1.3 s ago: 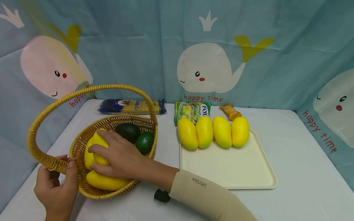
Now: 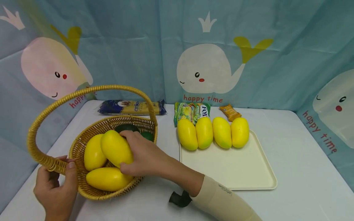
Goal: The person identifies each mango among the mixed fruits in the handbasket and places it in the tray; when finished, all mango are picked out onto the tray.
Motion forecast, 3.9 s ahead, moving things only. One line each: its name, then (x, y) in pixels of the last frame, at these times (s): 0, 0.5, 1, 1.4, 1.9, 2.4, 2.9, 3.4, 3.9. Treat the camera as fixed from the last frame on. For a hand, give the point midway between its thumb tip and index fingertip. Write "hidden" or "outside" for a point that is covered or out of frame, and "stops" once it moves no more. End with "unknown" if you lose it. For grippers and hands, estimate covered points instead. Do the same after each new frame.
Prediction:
yellow mango: (117, 149) (122, 147) (136, 148) (149, 152) (167, 156) (185, 170) (190, 172) stops
right hand: (114, 151) (120, 143) (134, 143) (148, 144) (166, 150) (183, 163) (187, 165) (188, 165) (191, 161)

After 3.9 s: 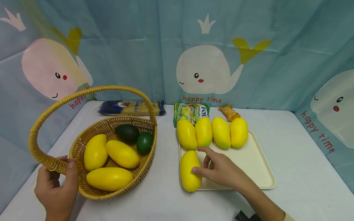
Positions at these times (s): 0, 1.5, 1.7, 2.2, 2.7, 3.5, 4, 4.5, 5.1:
yellow mango: (123, 154) (121, 154) (121, 153) (120, 153) (120, 151) (117, 151) (119, 149) (126, 148) (146, 157)
right hand: (191, 161) (124, 158) (123, 158) (121, 158) (122, 155) (123, 156) (122, 154) (132, 150) (156, 160)

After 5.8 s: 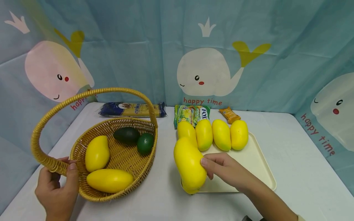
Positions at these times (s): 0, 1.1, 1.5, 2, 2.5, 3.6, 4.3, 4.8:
yellow mango: (190, 165) (211, 169) stops
right hand: (202, 169) (218, 177) (215, 165) (211, 167) (213, 162) (119, 181) (114, 183) (112, 183)

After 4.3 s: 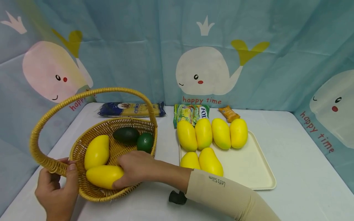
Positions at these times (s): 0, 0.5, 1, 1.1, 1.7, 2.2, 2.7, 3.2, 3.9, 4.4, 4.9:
yellow mango: (108, 177) (107, 178) (105, 177) (105, 177) (104, 173) (109, 166) (114, 163) (126, 157) (145, 152) (165, 148) (188, 146)
right hand: (114, 184) (112, 183) (111, 181) (110, 181) (109, 178) (116, 170) (122, 167) (133, 164) (153, 158) (173, 155) (196, 155)

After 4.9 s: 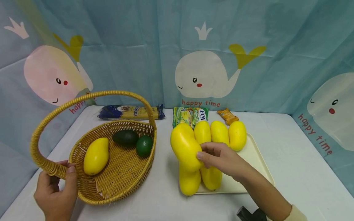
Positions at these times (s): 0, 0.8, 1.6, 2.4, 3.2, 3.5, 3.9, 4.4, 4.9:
yellow mango: (186, 148) (230, 154) (232, 167) stops
right hand: (194, 156) (237, 164) (238, 173) (234, 165) (236, 167) (238, 165) (230, 155) (175, 154) (110, 155)

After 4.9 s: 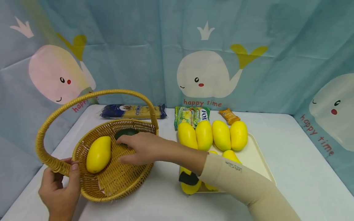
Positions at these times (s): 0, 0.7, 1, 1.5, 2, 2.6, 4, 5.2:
yellow mango: (99, 154) (99, 153) (97, 160) (103, 166) (104, 165) (110, 164) (122, 156) (151, 156)
right hand: (112, 154) (84, 168) (86, 174) (96, 166) (98, 165) (104, 164) (118, 157) (147, 153)

